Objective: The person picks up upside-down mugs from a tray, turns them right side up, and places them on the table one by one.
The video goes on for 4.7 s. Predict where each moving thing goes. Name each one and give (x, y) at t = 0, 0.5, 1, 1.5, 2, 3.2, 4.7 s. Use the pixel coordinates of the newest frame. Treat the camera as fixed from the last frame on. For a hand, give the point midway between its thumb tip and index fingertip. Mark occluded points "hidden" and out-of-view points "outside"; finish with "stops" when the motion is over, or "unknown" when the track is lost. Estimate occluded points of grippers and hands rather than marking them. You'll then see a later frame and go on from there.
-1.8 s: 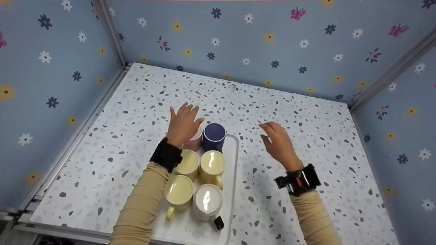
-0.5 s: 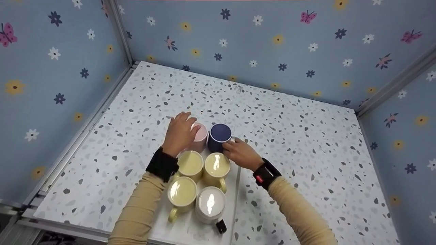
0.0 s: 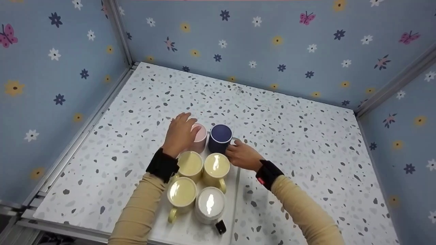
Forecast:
navy blue mug: (220, 138) (221, 139) (224, 138) (237, 115) (250, 103) (243, 109) (183, 89)
left hand: (193, 121) (192, 120) (191, 118) (193, 112) (224, 120) (230, 119) (179, 100)
right hand: (227, 153) (227, 152) (234, 149) (242, 133) (240, 127) (234, 133) (269, 130)

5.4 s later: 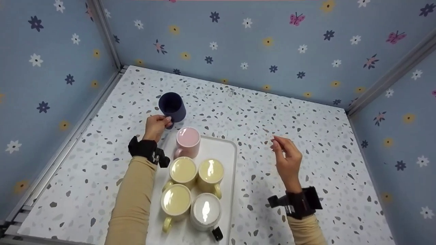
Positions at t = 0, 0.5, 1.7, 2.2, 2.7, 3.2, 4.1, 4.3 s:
left hand: (166, 115) (167, 118) (167, 117) (157, 112) (156, 118) (158, 120) stops
right hand: (269, 137) (270, 138) (258, 142) (253, 136) (214, 125) (175, 145) (169, 148) (170, 148)

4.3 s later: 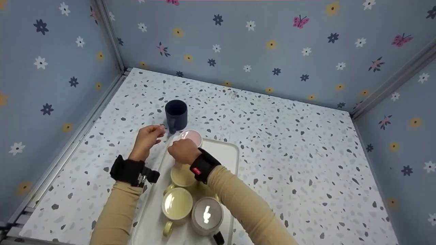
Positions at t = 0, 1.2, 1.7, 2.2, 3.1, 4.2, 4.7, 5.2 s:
pink mug: (191, 142) (196, 137) (196, 137) (203, 130) (219, 116) (214, 109) (208, 103) (205, 106)
left hand: (159, 125) (158, 125) (158, 123) (178, 122) (207, 118) (209, 115) (204, 109) (202, 112)
right hand: (172, 151) (181, 150) (189, 144) unknown

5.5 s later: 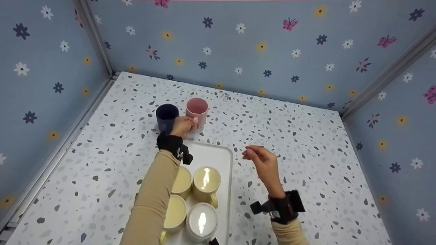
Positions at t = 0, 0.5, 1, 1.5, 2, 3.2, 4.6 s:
pink mug: (197, 113) (195, 119) stops
left hand: (193, 119) (188, 127) (188, 130) (189, 130) (196, 114) (193, 137) (187, 147)
right hand: (242, 146) (243, 147) (243, 147) (244, 147) (242, 149) (211, 202) (221, 191)

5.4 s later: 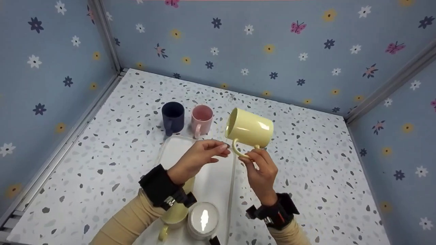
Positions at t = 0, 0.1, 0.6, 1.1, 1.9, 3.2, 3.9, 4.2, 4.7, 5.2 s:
yellow mug: (249, 129) (250, 129) (248, 134) (243, 136) (237, 121) (227, 124) stops
left hand: (223, 146) (228, 144) (233, 143) (236, 147) (232, 128) (220, 132) (219, 133) (220, 129) (223, 112) (190, 112)
right hand: (237, 154) (238, 153) (236, 157) (232, 160) (249, 157) (249, 163) (250, 164) (251, 164) (252, 163) (243, 162)

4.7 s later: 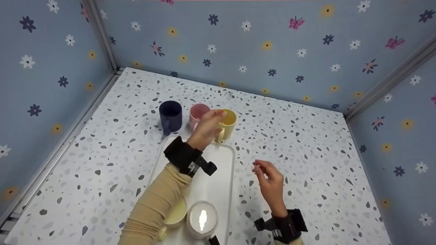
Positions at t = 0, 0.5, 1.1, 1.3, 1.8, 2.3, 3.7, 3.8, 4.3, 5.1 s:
yellow mug: (177, 178) (177, 178) (177, 178) (177, 178) (177, 178) (177, 178) (179, 177) (179, 177) (183, 174) (188, 175)
left hand: (221, 111) (187, 111) (147, 145) (140, 154) (137, 158) (133, 162) (129, 166) (128, 167) (127, 167) (130, 164)
right hand: (250, 162) (242, 161) (215, 162) (197, 167) (158, 180) (154, 188) (154, 190) (154, 190) (155, 188) (168, 179)

